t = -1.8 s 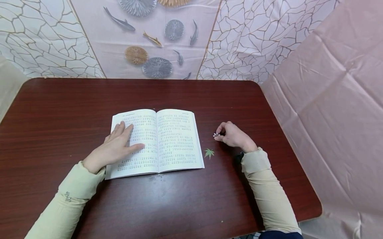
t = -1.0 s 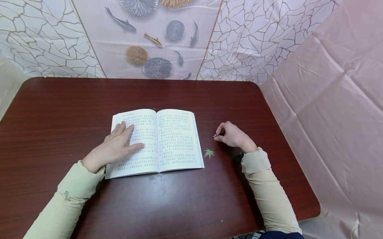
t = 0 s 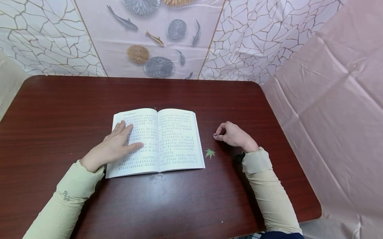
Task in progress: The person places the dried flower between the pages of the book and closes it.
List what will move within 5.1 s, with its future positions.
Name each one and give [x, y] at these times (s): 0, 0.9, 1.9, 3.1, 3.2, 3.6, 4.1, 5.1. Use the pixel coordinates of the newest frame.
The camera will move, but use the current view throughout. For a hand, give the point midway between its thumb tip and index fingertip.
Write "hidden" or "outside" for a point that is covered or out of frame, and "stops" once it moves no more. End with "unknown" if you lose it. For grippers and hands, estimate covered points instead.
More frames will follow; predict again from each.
small pink dried daisy: [215, 135] [206, 130] [196, 128] [183, 134] stops
right hand: [220, 137] [211, 132] [200, 130] [188, 135] [188, 135] [188, 135] [188, 134] [194, 131]

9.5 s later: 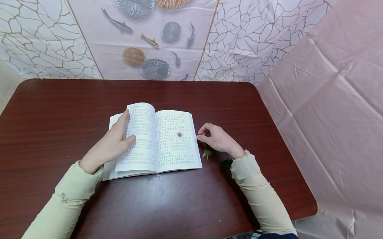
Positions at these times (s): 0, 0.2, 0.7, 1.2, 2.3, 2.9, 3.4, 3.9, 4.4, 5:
left hand: [136, 122] [138, 120] [136, 118] [140, 116] [139, 132] stops
right hand: [202, 136] [202, 136] [202, 136] [203, 136] [206, 138] [210, 149] [211, 150] [211, 149] [216, 147] [216, 148]

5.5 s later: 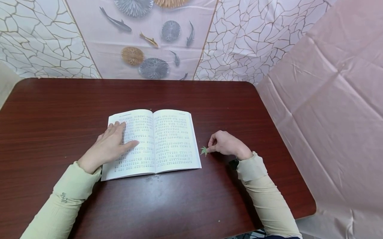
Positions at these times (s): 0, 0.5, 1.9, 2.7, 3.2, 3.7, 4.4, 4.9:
green dried maple leaf: [205, 151] [205, 150] [186, 136] [184, 134] [182, 135] stops
right hand: [212, 150] [212, 149] [195, 140] [192, 139] [191, 140] [191, 140] [190, 141] [209, 124]

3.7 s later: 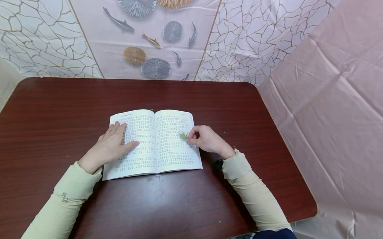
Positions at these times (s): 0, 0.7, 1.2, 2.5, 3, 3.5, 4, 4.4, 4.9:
right hand: [192, 141] [191, 141] [211, 124] [240, 129] [239, 130] [239, 131] [241, 133] [242, 135] [245, 136]

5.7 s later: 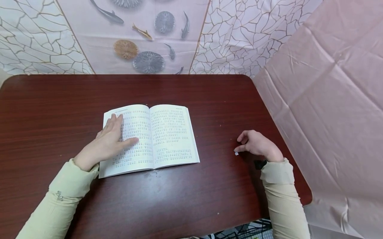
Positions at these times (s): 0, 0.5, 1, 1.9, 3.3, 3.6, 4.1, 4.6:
small pale blue dried flower: [236, 153] [237, 149] [235, 144] [235, 144] [236, 142] [235, 140] [232, 137] [224, 135]
right hand: [240, 145] [241, 148] [241, 145] [242, 144] [240, 145] [240, 142] [239, 138] [230, 136]

